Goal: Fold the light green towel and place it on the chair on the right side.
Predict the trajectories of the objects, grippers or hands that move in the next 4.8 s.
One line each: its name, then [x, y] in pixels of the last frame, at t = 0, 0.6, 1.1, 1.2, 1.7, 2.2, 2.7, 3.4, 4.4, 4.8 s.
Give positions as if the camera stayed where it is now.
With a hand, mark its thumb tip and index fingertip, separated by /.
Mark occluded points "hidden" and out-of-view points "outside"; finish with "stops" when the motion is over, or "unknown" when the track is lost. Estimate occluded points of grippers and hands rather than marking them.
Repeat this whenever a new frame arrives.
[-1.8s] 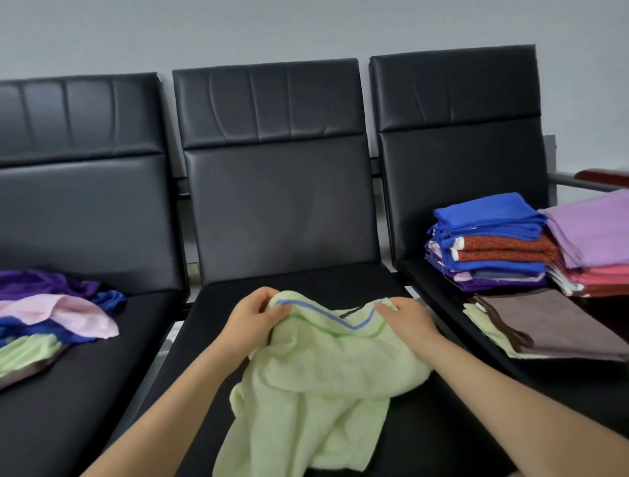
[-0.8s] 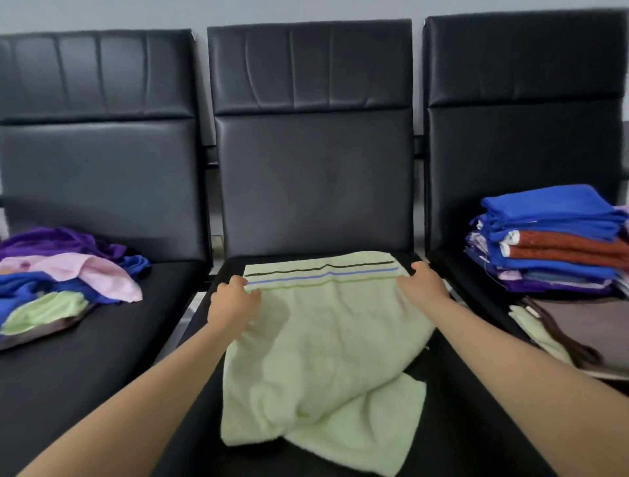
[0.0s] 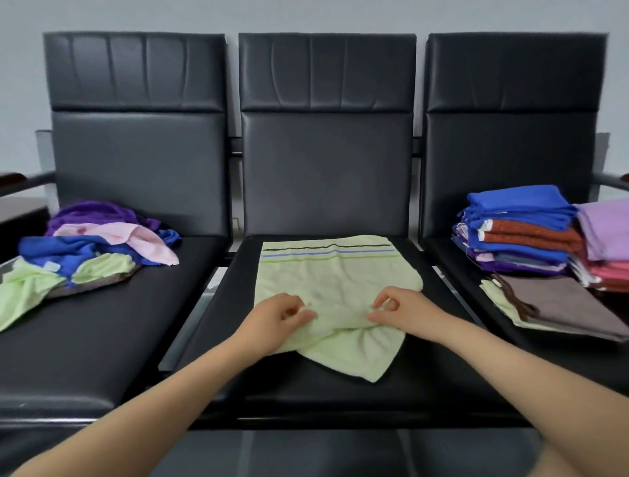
light green striped towel: [337, 300] [325, 298] [322, 296] [321, 294] [318, 274] [337, 303] [350, 316] [336, 294] [343, 292] [337, 295]
left hand: [312, 308]/[296, 321] [273, 241]/[272, 249] [292, 286]/[270, 310] [301, 293]/[280, 311] [261, 265]/[267, 267] [240, 249]/[240, 259] [310, 306]/[303, 300] [358, 366]/[341, 350] [323, 284]/[330, 280] [304, 280]/[295, 293]
right hand: [366, 316]/[373, 309] [368, 252]/[365, 250] [334, 293]/[346, 304] [331, 295]/[343, 308] [381, 243]/[375, 247] [424, 237]/[421, 247] [411, 297]/[408, 285] [369, 333]/[377, 338] [363, 299]/[362, 297] [361, 287]/[364, 291]

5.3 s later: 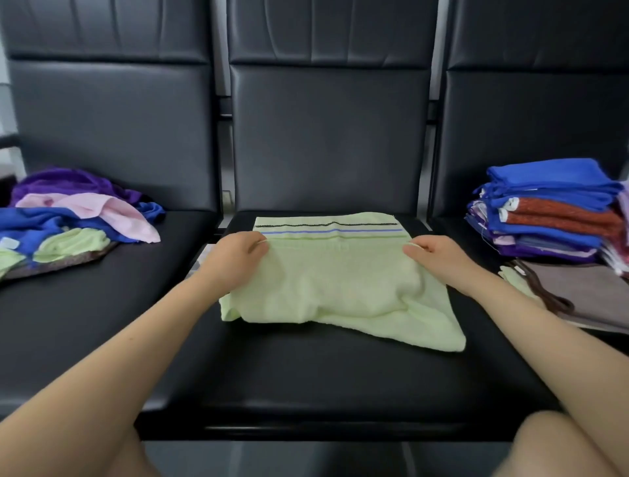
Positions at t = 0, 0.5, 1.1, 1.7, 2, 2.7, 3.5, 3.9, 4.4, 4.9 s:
light green striped towel: [336, 277] [339, 301] [343, 302] [326, 317] [324, 315] [326, 311] [335, 176] [337, 251] [338, 327] [333, 321]
left hand: [261, 241]/[258, 256] [275, 268]/[269, 286] [242, 217]/[248, 229] [239, 250]/[241, 252] [237, 250]/[233, 250] [241, 261]/[237, 260] [171, 16]/[179, 25] [171, 16]/[180, 30] [238, 220]/[242, 233] [246, 233]/[244, 223]
right hand: [403, 246]/[406, 261] [398, 276]/[404, 292] [413, 189]/[409, 194] [376, 241]/[380, 241] [372, 227]/[376, 232] [375, 240]/[377, 246] outside [493, 81]/[482, 93] [423, 230]/[425, 228] [404, 236]/[401, 220]

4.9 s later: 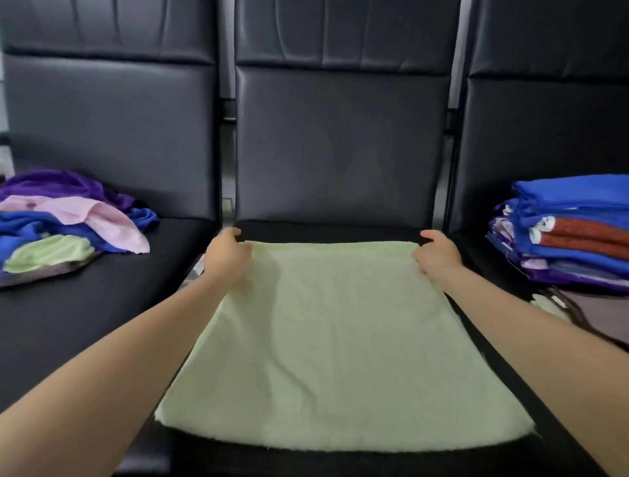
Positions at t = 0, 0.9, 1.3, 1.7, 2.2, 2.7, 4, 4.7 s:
light green striped towel: [339, 349] [333, 342] [332, 341] [333, 318] [341, 318] [345, 353] [341, 322] [344, 336]
left hand: [244, 246]/[243, 235] [305, 370]/[300, 373] [312, 448]/[310, 389] [295, 356]/[267, 348] [245, 317]/[220, 338] [234, 320]/[206, 354] [237, 279]/[222, 299] [244, 293]/[243, 279]
right hand: [420, 254]/[417, 237] [357, 398]/[357, 381] [358, 392]/[363, 401] [377, 360]/[374, 355] [465, 328]/[461, 340] [453, 332]/[448, 363] [428, 300]/[455, 299] [466, 276]/[462, 286]

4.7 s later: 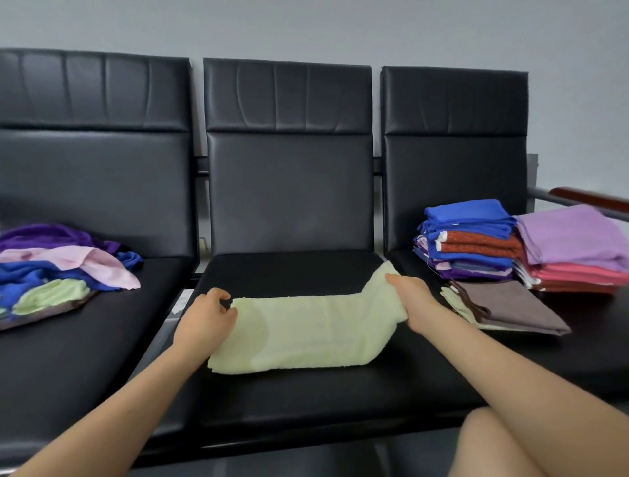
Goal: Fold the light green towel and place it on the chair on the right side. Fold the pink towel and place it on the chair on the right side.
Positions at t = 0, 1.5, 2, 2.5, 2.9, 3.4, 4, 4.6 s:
light green striped towel: [307, 329] [272, 331] [279, 337] [365, 322] [476, 289] [509, 299] [513, 302] hidden
left hand: [229, 306]/[227, 297] [238, 303]/[235, 285] [261, 316]/[249, 330] [332, 297]/[338, 303] [435, 289]/[440, 281] [478, 297]/[464, 285] [311, 277]/[314, 280] outside/[3, 323]
right hand: [384, 276]/[386, 284] [300, 312]/[304, 298] [291, 321]/[314, 333] [374, 307]/[373, 307] [488, 278]/[485, 265] [523, 299]/[537, 293] [367, 285]/[361, 284] [142, 309]/[142, 317]

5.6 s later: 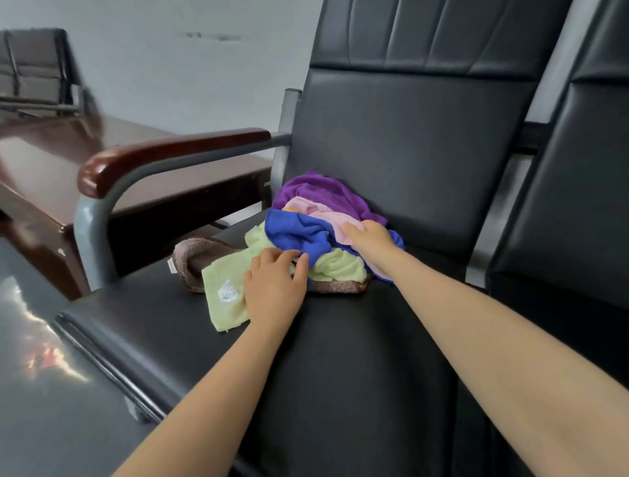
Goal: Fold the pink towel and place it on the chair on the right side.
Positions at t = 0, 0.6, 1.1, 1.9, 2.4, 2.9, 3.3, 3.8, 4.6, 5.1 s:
pink striped towel: [336, 223] [367, 216] [352, 193] [548, 31] [441, 354] [380, 310] [373, 237] outside outside outside
left hand: [301, 255]/[296, 251] [292, 265]/[298, 266] [298, 277]/[298, 274] [418, 197]/[473, 232] [377, 301]/[380, 310] [357, 287]/[359, 292] [330, 206]/[330, 224] outside outside outside/[604, 405]
right hand: [349, 221]/[351, 229] [397, 172]/[402, 194] [379, 145]/[371, 151] unknown

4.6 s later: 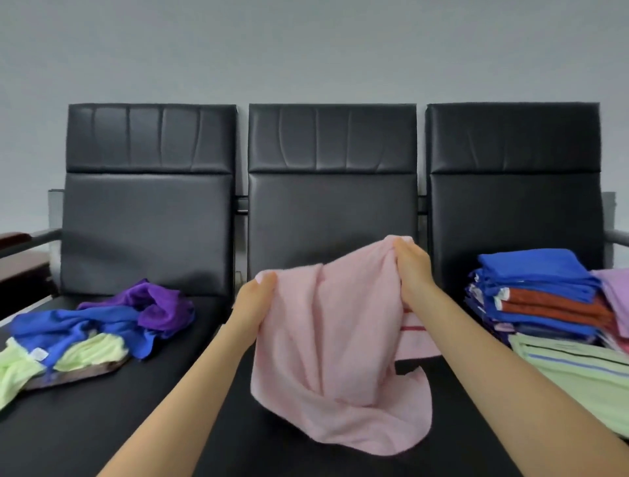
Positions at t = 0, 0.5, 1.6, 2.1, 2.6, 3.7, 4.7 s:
pink striped towel: [339, 349] [338, 370] [338, 354] [374, 403] [360, 408] [339, 418] [331, 422]
left hand: [272, 272]/[281, 281] [265, 338]/[261, 359] [242, 294]/[251, 305] [266, 385]/[262, 404] [295, 351]/[285, 364] [282, 350]/[267, 375] [272, 353]/[263, 357]
right hand: [389, 244]/[381, 242] [370, 337]/[384, 352] [451, 278]/[444, 279] [445, 386]/[459, 387] [382, 337]/[389, 335] [379, 353]/[394, 348] [375, 363]/[384, 356]

